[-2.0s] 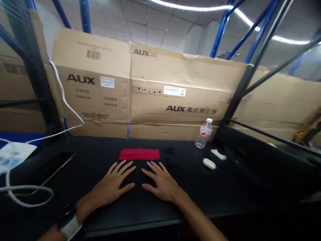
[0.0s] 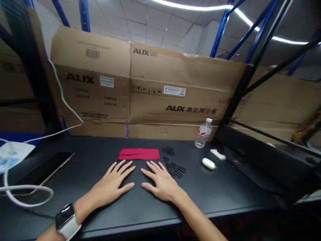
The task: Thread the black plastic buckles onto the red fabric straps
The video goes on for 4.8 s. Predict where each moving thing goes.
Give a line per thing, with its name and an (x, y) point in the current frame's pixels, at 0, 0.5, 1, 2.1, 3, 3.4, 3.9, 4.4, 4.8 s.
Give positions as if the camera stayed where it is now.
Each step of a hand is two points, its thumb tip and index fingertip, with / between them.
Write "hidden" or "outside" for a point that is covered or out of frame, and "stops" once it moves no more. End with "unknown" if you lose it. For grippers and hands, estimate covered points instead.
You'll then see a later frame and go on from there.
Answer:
red fabric strap: hidden hidden hidden hidden hidden (132, 152) (131, 154) (131, 151) (104, 143)
black plastic buckle: hidden hidden hidden hidden hidden (143, 156) (144, 154) (144, 151) (144, 149)

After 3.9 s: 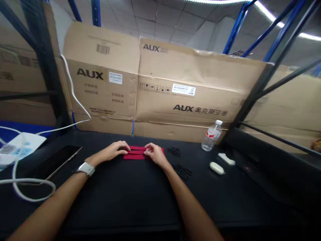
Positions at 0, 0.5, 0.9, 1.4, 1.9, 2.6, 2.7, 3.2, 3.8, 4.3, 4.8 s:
red fabric strap: (136, 152) (136, 149) (111, 140) (118, 151) (122, 153) (121, 153) (122, 153) (123, 153) (143, 156) (143, 158) (141, 159)
black plastic buckle: (149, 153) (150, 150) (151, 148) (148, 149) (144, 149) (142, 148) (143, 148) (143, 148) (154, 151) (156, 156) (156, 156)
left hand: (129, 152)/(130, 152) (130, 149)/(130, 148) (124, 122)/(124, 127) (141, 149)/(140, 154) (142, 149)/(140, 154) (141, 149)/(143, 152) (141, 149)/(141, 153) (141, 149)/(140, 153) (140, 155)/(144, 150) (138, 157)/(142, 153) (139, 156)/(142, 150)
right hand: (144, 152)/(144, 149) (143, 153)/(145, 149) (149, 145)/(149, 143) (147, 150)/(146, 144) (144, 147)/(143, 145) (144, 145)/(142, 145) (144, 145)/(143, 145) (144, 146)/(143, 145) (153, 152)/(153, 149) (173, 153)/(171, 149) (153, 148)/(152, 145)

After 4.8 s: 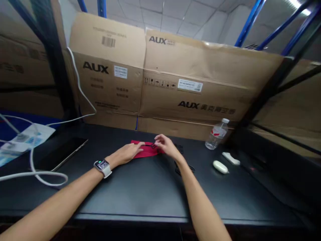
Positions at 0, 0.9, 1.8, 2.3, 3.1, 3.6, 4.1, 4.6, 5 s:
red fabric strap: (144, 153) (139, 150) (140, 145) (138, 146) (141, 146) (139, 144) (142, 148) (149, 150) (148, 149)
black plastic slider buckle: (154, 145) (137, 145) (137, 142) (138, 144) (140, 144) (145, 144) (143, 147) stops
left hand: (142, 151)/(145, 145) (138, 141)/(139, 142) (138, 143)/(139, 139) (141, 148)/(141, 144) (142, 145)/(141, 143) (135, 143)/(135, 137) (142, 144)/(143, 144) (142, 147)/(144, 148) (143, 148)/(146, 148)
right hand: (156, 144)/(156, 140) (137, 157)/(137, 153) (143, 144)/(142, 146) (140, 146)/(140, 145) (140, 147)/(142, 144) (144, 148)/(143, 142) (140, 153)/(139, 146) (158, 152)/(158, 149) (155, 148)/(153, 144)

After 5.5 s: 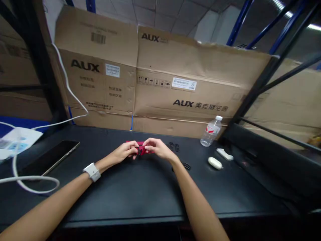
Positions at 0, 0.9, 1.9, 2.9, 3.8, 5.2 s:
right hand: (145, 148)/(144, 147) (147, 154)/(146, 150) (149, 143)/(147, 139) (140, 148)/(138, 146) (144, 141)/(145, 140) (133, 155)/(133, 145)

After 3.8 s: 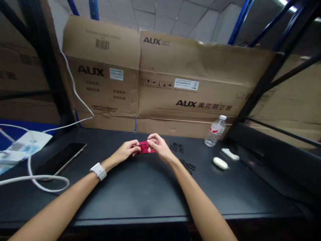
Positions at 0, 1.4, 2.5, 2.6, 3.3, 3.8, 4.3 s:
red fabric strap: (144, 147) (144, 140) (140, 142) (141, 141) (138, 138) stops
black plastic buckle: hidden hidden (151, 146) (152, 144) (145, 139) stops
black plastic slider buckle: (140, 147) (140, 148) (144, 145) (145, 142) (141, 138) stops
left hand: (141, 148)/(138, 151) (139, 148)/(139, 153) (135, 143)/(133, 142) (135, 142)/(135, 141) (133, 138)/(133, 139) (137, 153)/(137, 149) (132, 153)/(132, 149)
right hand: (148, 142)/(149, 140) (137, 155)/(137, 146) (147, 150)/(145, 145) (148, 148)/(146, 143) (143, 142)/(143, 139) (162, 143)/(162, 144) (176, 162)/(174, 158)

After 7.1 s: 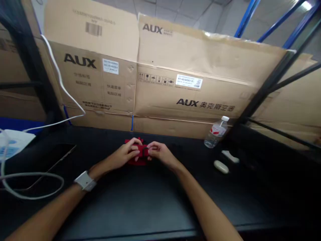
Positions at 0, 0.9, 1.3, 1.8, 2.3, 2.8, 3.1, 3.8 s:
red fabric strap: (141, 152) (150, 163) (151, 163) (147, 158) (145, 152) stops
black plastic buckle: (145, 152) (172, 162) (172, 162) (172, 162) (172, 162) (172, 162) (172, 162) hidden
black plastic slider buckle: hidden hidden (163, 147) (141, 154) (138, 151) (139, 153) (141, 154) (142, 155)
left hand: (141, 151)/(142, 148) (138, 160)/(139, 160) (140, 154)/(141, 155) (142, 154)/(140, 154) (140, 148)/(140, 149) (141, 150)/(141, 150) (142, 151)/(141, 152) (143, 155)/(140, 155)
right hand: (147, 152)/(147, 149) (171, 148)/(170, 145) (164, 146)/(164, 144) (140, 160)/(141, 151) (144, 151)/(145, 157) (144, 153)/(144, 157) (144, 152)/(143, 154) (145, 155)/(146, 149)

